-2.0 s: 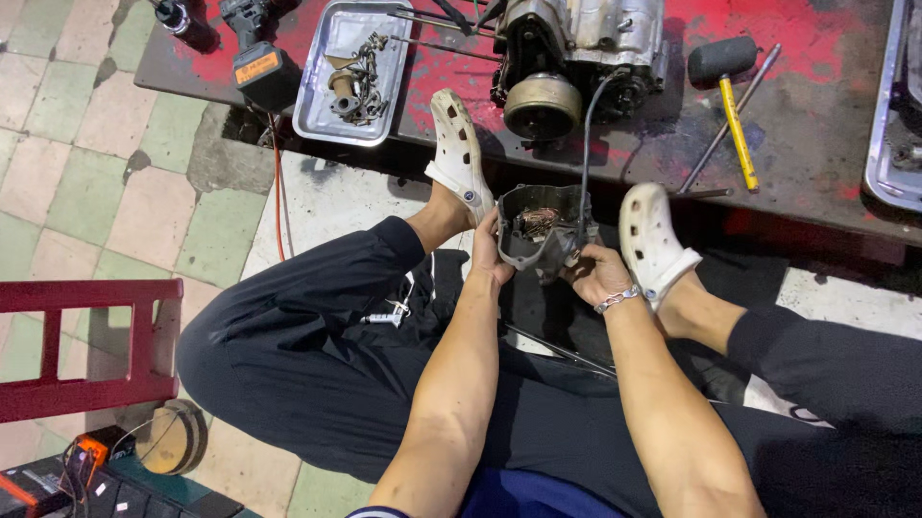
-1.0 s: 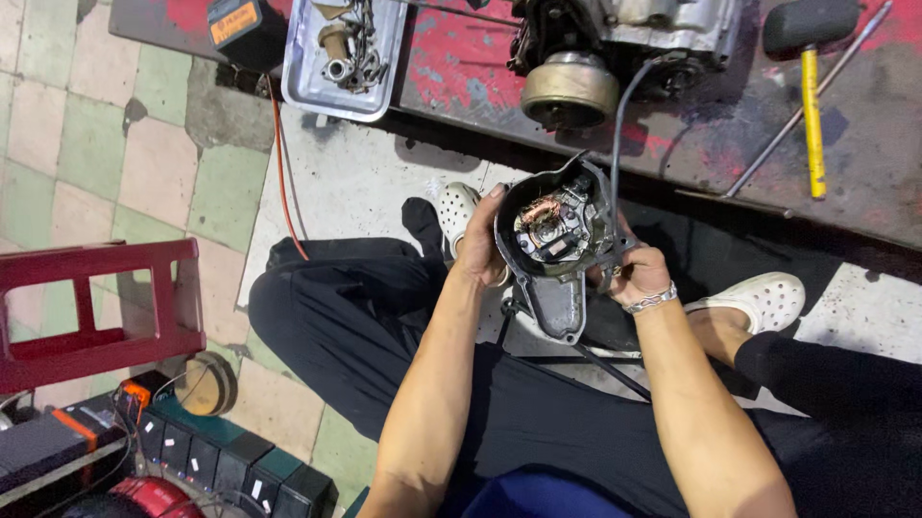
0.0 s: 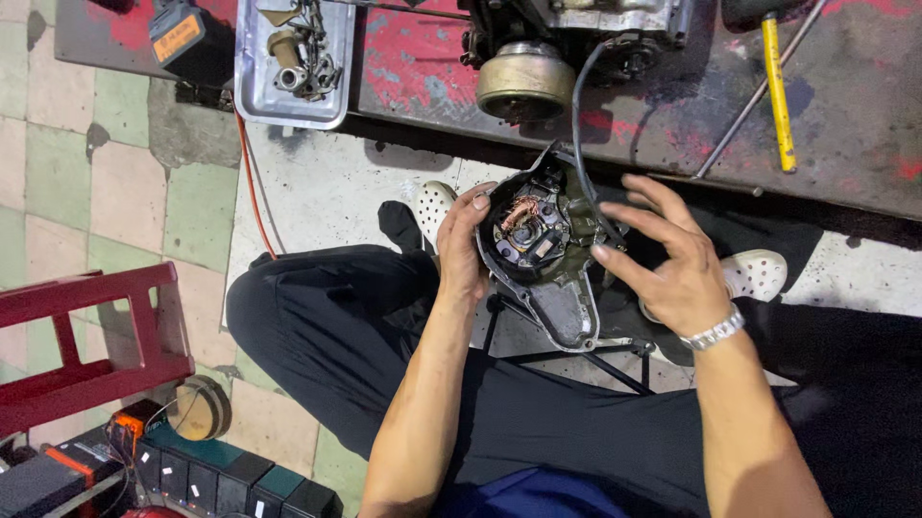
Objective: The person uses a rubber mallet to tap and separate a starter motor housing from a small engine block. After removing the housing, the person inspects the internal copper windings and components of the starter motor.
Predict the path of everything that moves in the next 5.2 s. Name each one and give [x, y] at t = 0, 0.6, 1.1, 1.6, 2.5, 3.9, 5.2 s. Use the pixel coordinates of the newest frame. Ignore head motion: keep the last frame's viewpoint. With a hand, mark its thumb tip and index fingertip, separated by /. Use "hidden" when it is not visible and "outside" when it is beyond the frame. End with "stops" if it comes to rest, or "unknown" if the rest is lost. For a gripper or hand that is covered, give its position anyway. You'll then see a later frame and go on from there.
grey metal housing cover with copper windings: [540, 237] [555, 254] [581, 276] [626, 275] [632, 260] [642, 259] [647, 258]
grey engine cable with white connector: [576, 122] [576, 122] [576, 122] [553, 92] [526, 62] [548, 85] [548, 85]
small dark metal fragment: hidden hidden hidden hidden hidden [538, 158] [450, 82]
left hand: [478, 200]/[493, 185] [475, 208]/[520, 198] [508, 220]/[553, 216] [538, 183]/[528, 162] [517, 111]/[498, 114] [527, 175]/[527, 169] [526, 121]/[515, 110]
right hand: [601, 257]/[611, 207] [649, 220]/[652, 203] [652, 238]/[620, 239] [704, 242]/[664, 239] [716, 240]/[670, 221] [728, 246]/[677, 222] [697, 242]/[662, 240]

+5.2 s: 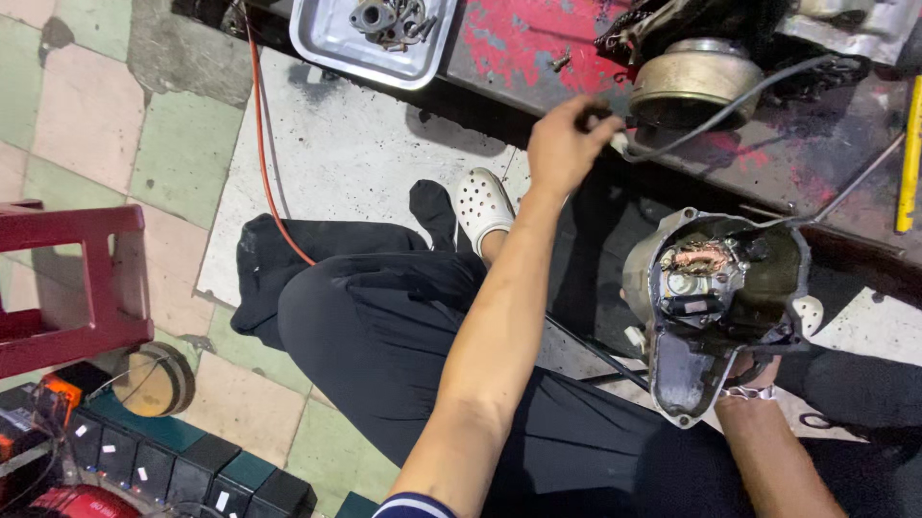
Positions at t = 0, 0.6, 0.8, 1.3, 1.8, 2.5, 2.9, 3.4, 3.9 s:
grey metal housing cover with copper windings: [709, 295] [699, 289] [687, 282] [689, 274] [684, 275] [682, 255] [691, 245] [726, 254] [718, 258]
thin black strip piece: [594, 118] [609, 114] [574, 96] [616, 108] [638, 131] [581, 118] hidden hidden hidden
left hand: [614, 124]/[600, 109] [597, 118]/[587, 113] [560, 111]/[548, 110] [578, 142]/[580, 137] [595, 156]/[597, 155] [549, 148]/[555, 143] [428, 15]/[418, 8] [661, 288]/[639, 280] [657, 303]/[636, 292]
right hand: [769, 288]/[731, 279] [757, 294]/[719, 280] [763, 282]/[715, 275] [774, 289]/[724, 255] [769, 292]/[719, 257] [767, 262]/[710, 232] [779, 257]/[719, 222] [796, 266]/[749, 229] [788, 274]/[751, 236]

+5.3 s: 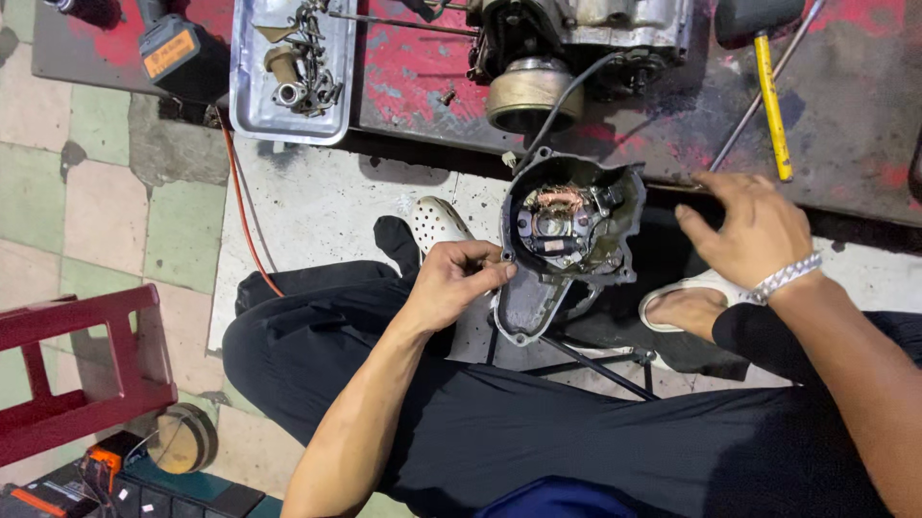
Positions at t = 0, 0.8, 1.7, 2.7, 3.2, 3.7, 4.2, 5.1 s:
grey metal housing cover with copper windings: [566, 230] [533, 238] [390, 67] [408, 90] [400, 69] [392, 47] [383, 24] [383, 24]
left hand: [510, 271]/[500, 276] [480, 273]/[472, 287] [362, 98]/[371, 103] [382, 90]/[365, 89] [573, 86]/[576, 84] [579, 59]/[587, 89] [567, 55]/[594, 55] [559, 61]/[585, 81]
right hand: [679, 214]/[694, 181] [654, 229]/[666, 186] [654, 221]/[675, 180] [654, 226]/[673, 180] [588, 298]/[605, 260] [599, 302]/[615, 265] stops

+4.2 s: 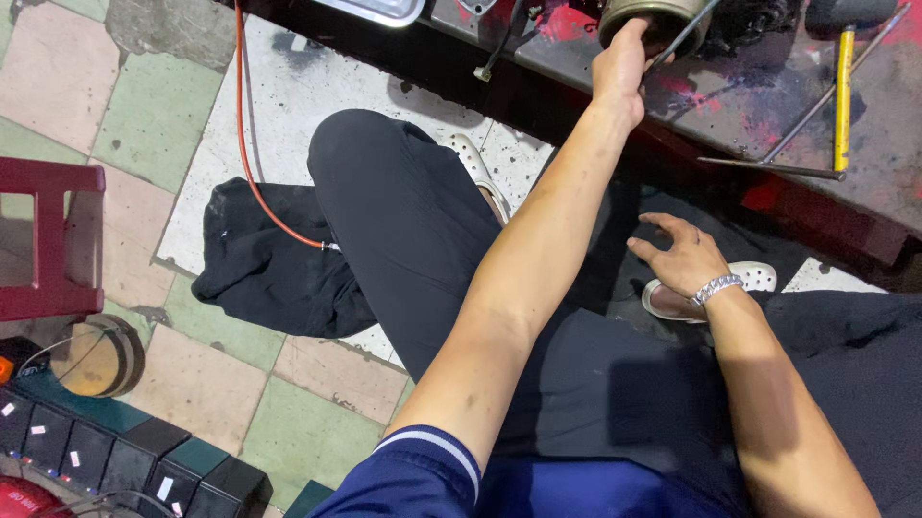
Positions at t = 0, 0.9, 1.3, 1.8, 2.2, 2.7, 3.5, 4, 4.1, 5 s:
grey engine cable with white connector: [686, 32] [686, 32] [686, 32] [686, 32] [727, 28] [734, 81] outside outside outside outside
left hand: [640, 19]/[657, 29] [643, 14]/[652, 44] [651, 26]/[654, 51] [649, 30]/[656, 53] [700, 56]/[694, 93] [715, 114]/[689, 130] outside outside outside [691, 167]/[696, 175]
right hand: [631, 244]/[645, 219] [627, 245]/[641, 220] [627, 245]/[639, 220] [629, 248]/[639, 222] [639, 231]/[653, 204] [675, 219]/[686, 197] [658, 222]/[669, 198] [655, 221]/[663, 197] [655, 219]/[663, 197] [682, 154]/[674, 149]

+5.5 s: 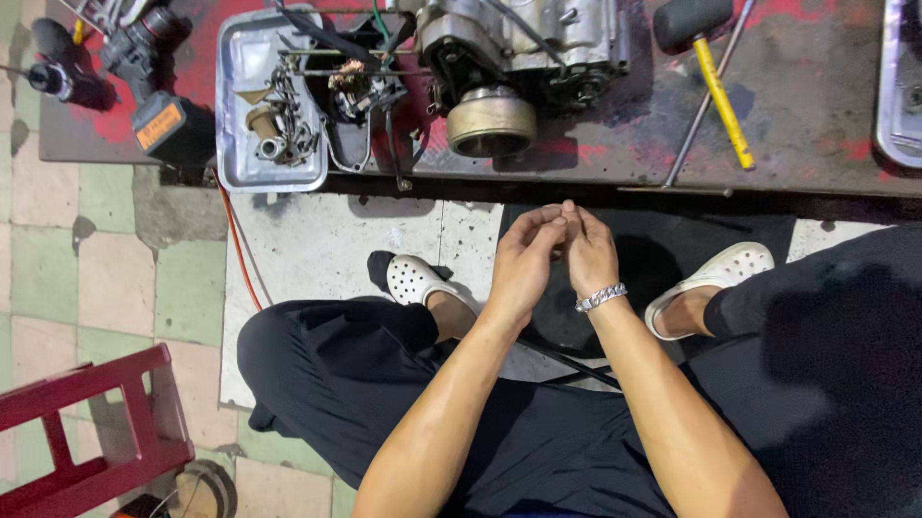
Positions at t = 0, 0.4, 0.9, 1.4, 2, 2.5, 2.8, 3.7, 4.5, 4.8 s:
left hand: [558, 222]/[561, 211] [558, 226]/[556, 213] [560, 228]/[557, 214] [559, 233]/[554, 217] [559, 233]/[556, 218] [555, 227]/[549, 213] [510, 191]/[451, 138] [504, 195]/[435, 147] [425, 156]/[406, 143] [420, 142]/[409, 137]
right hand: [569, 202]/[547, 217] [563, 204]/[541, 218] [563, 208]/[541, 221] [562, 211]/[540, 224] [561, 212]/[539, 225] [561, 212]/[542, 222] [550, 221]/[535, 224] [554, 231]/[541, 232] [521, 247]/[515, 246] [515, 254]/[510, 251]

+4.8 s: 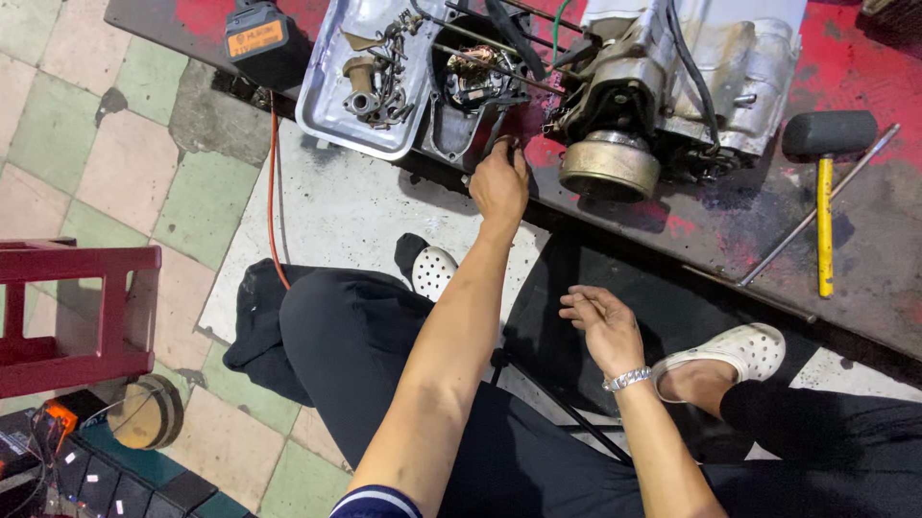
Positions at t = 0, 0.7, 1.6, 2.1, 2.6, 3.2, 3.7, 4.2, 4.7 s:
grey metal housing cover with copper windings: [478, 83] [478, 83] [487, 229] [653, 335] [662, 332] [666, 335] [660, 346] stops
small dark metal fragment: [514, 142] [377, 130] hidden hidden hidden hidden hidden hidden hidden
left hand: [519, 148]/[508, 138] [395, 122]/[374, 118] [460, 298]/[469, 300] [533, 396]/[547, 385] [548, 404]/[555, 360] [561, 407]/[566, 361] [552, 401]/[562, 379] [545, 394]/[557, 392] [551, 404]/[560, 395]
right hand: [580, 296]/[572, 289] [572, 293]/[565, 286] [585, 277]/[564, 277] [756, 352]/[717, 340] [771, 362]/[753, 337] [789, 363]/[758, 338] [772, 356]/[753, 358] [767, 358]/[750, 365] [769, 357]/[749, 375]

